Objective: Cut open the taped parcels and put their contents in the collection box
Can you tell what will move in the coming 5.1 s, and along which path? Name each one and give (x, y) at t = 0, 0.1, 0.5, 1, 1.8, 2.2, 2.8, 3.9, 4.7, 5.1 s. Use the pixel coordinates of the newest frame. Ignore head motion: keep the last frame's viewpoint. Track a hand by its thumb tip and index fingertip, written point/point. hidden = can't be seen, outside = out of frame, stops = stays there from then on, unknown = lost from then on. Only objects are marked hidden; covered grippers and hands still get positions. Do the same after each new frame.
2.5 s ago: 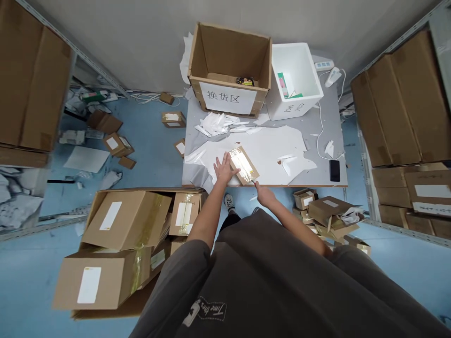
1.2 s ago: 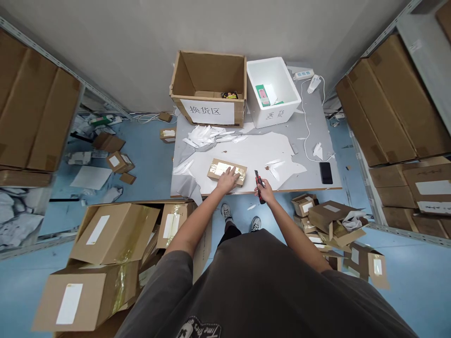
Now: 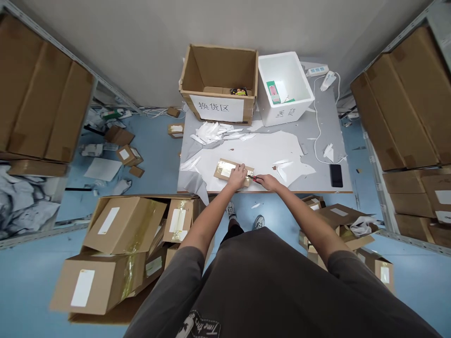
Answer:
red and black utility knife: (258, 179) (259, 181) (258, 188) (268, 185) (260, 180) (260, 179) (260, 179) (252, 182) (256, 178) (247, 161)
left hand: (242, 181)/(246, 172) (242, 182)/(246, 172) (244, 185)/(246, 172) (242, 174)/(246, 169) (240, 176)/(246, 170) (240, 176)/(246, 170) (241, 176)/(246, 170) (233, 172)/(235, 164) (232, 180)/(242, 174) (233, 180)/(236, 172)
right hand: (256, 180)/(256, 182) (256, 181)/(256, 185) (255, 186)/(254, 189) (266, 180)/(262, 182) (258, 181)/(257, 178) (259, 181)/(258, 178) (258, 181)/(257, 178) (247, 181)/(252, 182) (248, 177)/(256, 178) (241, 165)/(247, 162)

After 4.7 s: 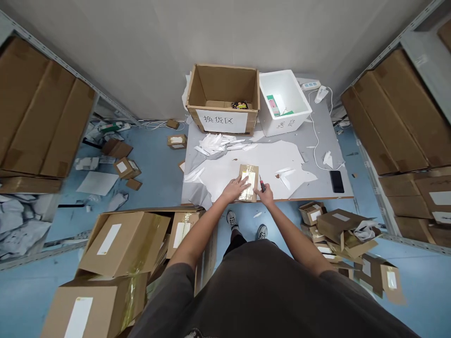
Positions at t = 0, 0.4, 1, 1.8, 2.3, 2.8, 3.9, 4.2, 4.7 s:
small taped cardboard parcel: (247, 183) (235, 177) stops
red and black utility knife: (263, 187) (252, 170) (261, 173) (260, 175) (265, 181) (266, 179) (262, 176) stops
left hand: (239, 190)/(248, 184) (239, 190)/(242, 182) (247, 188)/(245, 176) (244, 187)/(245, 171) (244, 187)/(245, 172) (244, 177)/(245, 168) (241, 175)/(246, 168) stops
right hand: (254, 187)/(262, 187) (246, 174)/(252, 172) (252, 173)/(259, 173) (257, 179)/(262, 180) (257, 183)/(264, 184) (256, 177)/(261, 179) (262, 176)/(260, 181) (260, 180)/(261, 179) (259, 179)/(261, 178)

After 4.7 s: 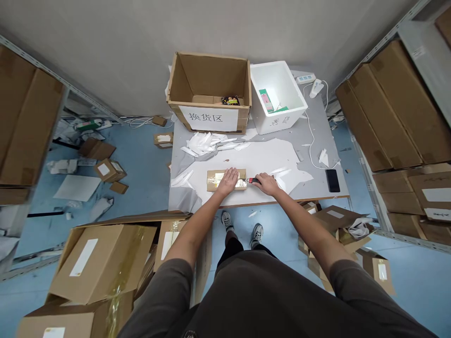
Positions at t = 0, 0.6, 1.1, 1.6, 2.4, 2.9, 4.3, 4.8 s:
small taped cardboard parcel: (226, 180) (226, 181) (225, 179) (226, 178) (225, 179) (227, 180) (215, 183) (211, 186)
red and black utility knife: (254, 180) (256, 180) (254, 177) (252, 175) (285, 186) stops
left hand: (236, 179)/(240, 173) (236, 180)/(239, 174) (236, 179)/(239, 173) (236, 179)/(239, 173) (236, 177)/(237, 174) (236, 174)/(236, 173) (217, 197)/(215, 201) (219, 210)/(222, 205)
right hand: (253, 182)/(256, 181) (253, 181)/(255, 180) (253, 180)/(254, 178) (252, 178)/(254, 176) (290, 178)/(286, 184) (250, 182)/(252, 186) (233, 178)/(238, 176) (211, 170)/(211, 167)

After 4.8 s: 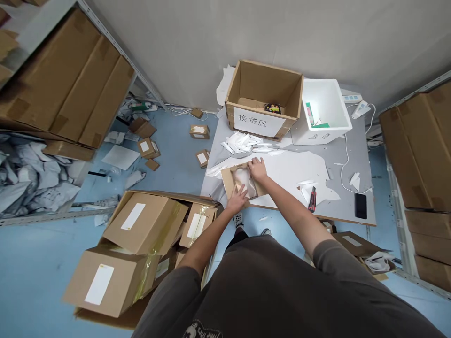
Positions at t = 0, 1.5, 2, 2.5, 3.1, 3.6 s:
small taped cardboard parcel: (243, 182) (247, 180) (248, 179) (247, 181) (248, 180) (237, 175)
flat yellow packet: hidden (242, 176) hidden hidden (248, 185) (262, 172)
white wrapping sheet: (242, 178) (249, 175) (247, 177) (250, 189) (252, 187) hidden
left hand: (245, 205)/(249, 201) (254, 203)/(254, 202) (254, 203)/(254, 202) (254, 203)/(254, 203) (252, 200)/(250, 203) (245, 188)/(242, 187)
right hand: (247, 167)/(246, 165) (241, 190)/(249, 180) (241, 191)/(248, 178) (242, 186)/(240, 171) (250, 177)/(248, 174) (275, 168)/(278, 162)

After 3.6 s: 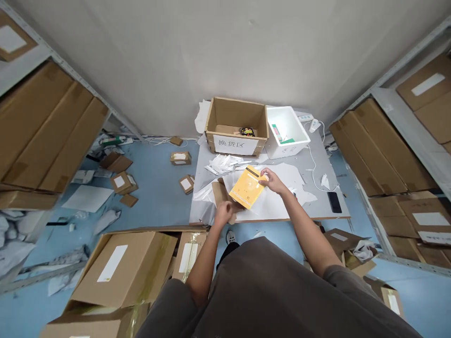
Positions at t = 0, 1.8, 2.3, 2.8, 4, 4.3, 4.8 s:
small taped cardboard parcel: (225, 194) (239, 193) stops
flat yellow packet: (247, 187) hidden (266, 196) (270, 193) (278, 165) (282, 168) (282, 163)
left hand: (235, 205)/(233, 205) (252, 203)/(250, 201) (265, 201)/(262, 199) (270, 195)/(268, 192) (296, 181)/(287, 172) (295, 182)/(284, 171) (303, 176)/(298, 172)

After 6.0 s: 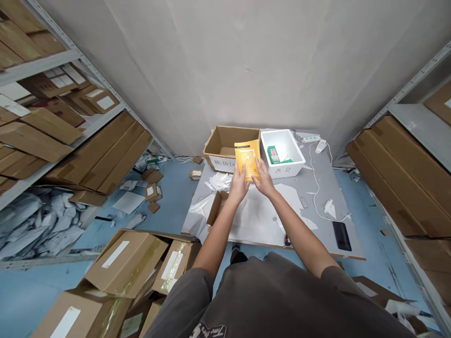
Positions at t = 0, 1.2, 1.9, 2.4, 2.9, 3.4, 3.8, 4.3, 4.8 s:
small taped cardboard parcel: (218, 208) (218, 208) (218, 208) (218, 208) (225, 210) (222, 210) (224, 207) (295, 218) outside
flat yellow packet: (248, 160) (241, 152) (241, 152) (241, 152) (241, 152) (241, 152) (241, 152) (241, 152) hidden
white wrapping sheet: (250, 216) (250, 216) (258, 214) (254, 207) (223, 206) (205, 204) stops
left hand: (247, 181)/(246, 163) (250, 186)/(251, 176) (247, 222)/(248, 217) (250, 217)/(256, 214) (219, 224)/(226, 215) (212, 225)/(215, 218) (209, 224)/(213, 225) (273, 237)/(274, 239) outside
right hand: (252, 176)/(255, 157) (269, 186)/(272, 176) (265, 230)/(266, 221) (255, 218)/(254, 215) (230, 215)/(229, 212) (223, 232)/(226, 221) (226, 227)/(226, 225) (293, 250)/(293, 242) outside

